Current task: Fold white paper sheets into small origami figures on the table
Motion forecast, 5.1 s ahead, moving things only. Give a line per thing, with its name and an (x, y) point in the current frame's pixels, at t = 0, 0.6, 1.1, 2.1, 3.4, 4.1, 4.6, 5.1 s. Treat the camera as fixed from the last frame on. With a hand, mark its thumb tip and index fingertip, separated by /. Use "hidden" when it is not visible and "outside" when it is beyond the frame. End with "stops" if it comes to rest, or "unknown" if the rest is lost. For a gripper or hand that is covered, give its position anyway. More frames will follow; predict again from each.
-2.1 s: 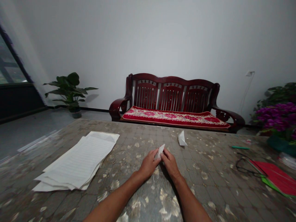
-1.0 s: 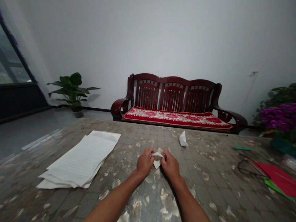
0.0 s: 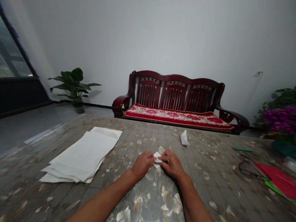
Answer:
left hand: (155, 162)/(156, 162) (152, 157)/(150, 159) (152, 156)/(149, 158) (153, 155)/(150, 157) (160, 161)/(160, 151) (160, 160)/(162, 156) (155, 157)/(154, 157) (152, 154)/(154, 153)
right hand: (160, 162)/(157, 161) (162, 159)/(162, 161) (163, 157)/(164, 160) (164, 155)/(164, 159) (164, 154)/(165, 154) (166, 154)/(166, 153) (171, 148)/(169, 146) (162, 155)/(160, 156)

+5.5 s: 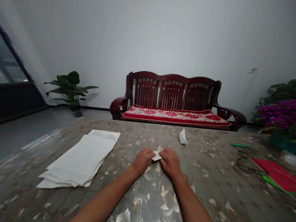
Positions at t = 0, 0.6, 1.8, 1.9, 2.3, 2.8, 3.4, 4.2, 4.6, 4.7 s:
left hand: (153, 158)/(156, 157) (153, 159)/(155, 159) (152, 155)/(149, 156) (152, 154)/(149, 156) (152, 155)/(149, 156) (152, 155)/(150, 154) (153, 156)/(159, 153) (152, 158)/(157, 152) stops
right hand: (162, 157)/(159, 156) (160, 159)/(159, 158) (161, 154)/(162, 157) (161, 154)/(162, 157) (161, 154)/(162, 156) (162, 154)/(162, 155) (159, 154)/(161, 154) (159, 155)/(162, 152) (163, 156)/(162, 150) (162, 156)/(158, 152)

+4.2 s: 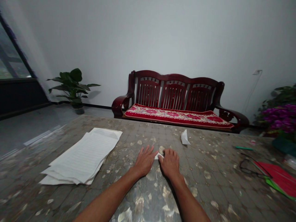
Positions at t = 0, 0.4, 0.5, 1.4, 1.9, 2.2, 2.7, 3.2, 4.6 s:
left hand: (153, 158)/(158, 152) (153, 159)/(157, 153) (154, 160)/(157, 153) (157, 161)/(157, 150) (154, 165)/(155, 153) (152, 166)/(154, 154) (153, 167)/(155, 155) (149, 168)/(153, 157) (152, 150)/(154, 149)
right hand: (160, 155)/(163, 153) (164, 156)/(163, 150) (164, 156)/(160, 152) (162, 160)/(159, 153) (163, 163)/(160, 156) (164, 161)/(161, 158) (157, 156)/(159, 150) (164, 156)/(163, 149) (161, 153)/(160, 151)

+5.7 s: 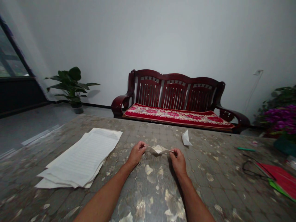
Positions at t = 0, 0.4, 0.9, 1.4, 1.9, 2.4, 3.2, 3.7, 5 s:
cream-white origami paper boat: (158, 150) (158, 151) (157, 152) (156, 153) (156, 154) (158, 158) stops
left hand: (146, 147)/(146, 147) (146, 147)/(145, 148) (148, 149)/(147, 149) (149, 149)/(147, 149) (149, 150)/(147, 150) (157, 160)/(159, 154) (152, 163)/(155, 160) (151, 166)/(155, 156) (149, 168)/(151, 158)
right hand: (171, 152)/(170, 152) (170, 153)/(170, 153) (166, 159)/(163, 150) (161, 159)/(159, 158) (164, 157)/(164, 149) (162, 157)/(162, 160) (158, 164)/(156, 155) (151, 166)/(156, 155) (166, 167)/(164, 157)

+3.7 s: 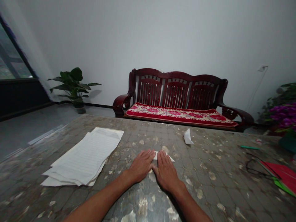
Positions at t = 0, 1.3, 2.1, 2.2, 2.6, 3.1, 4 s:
cream-white origami paper boat: (157, 156) (159, 156) (160, 154) (160, 153) (162, 151) (161, 152) (160, 154)
left hand: (153, 165)/(157, 155) (151, 167)/(153, 156) (147, 149)/(149, 148) (148, 148)/(150, 147) (149, 143)/(151, 142) (152, 150)/(151, 142) (149, 151)/(151, 149)
right hand: (152, 165)/(158, 154) (168, 165)/(166, 155) (171, 158)/(167, 147) (170, 157)/(167, 147) (170, 155)/(169, 147) (172, 157)/(172, 146) (175, 160)/(171, 158)

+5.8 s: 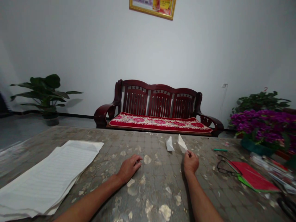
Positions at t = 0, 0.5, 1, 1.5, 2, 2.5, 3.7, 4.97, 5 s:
cream-white origami paper boat: (182, 145) (182, 146) (179, 144) (175, 144) stops
white origami paper boat: (170, 145) (170, 144) (169, 143) (164, 145) (163, 143) stops
left hand: (140, 164)/(143, 162) (165, 151)/(171, 145) (166, 150)/(168, 149) (165, 149)/(166, 149) (167, 150)/(167, 150) (165, 150)/(166, 150) stops
right hand: (188, 152)/(186, 151) (185, 151)/(184, 150) (183, 150)/(181, 149) (180, 149)/(178, 148) stops

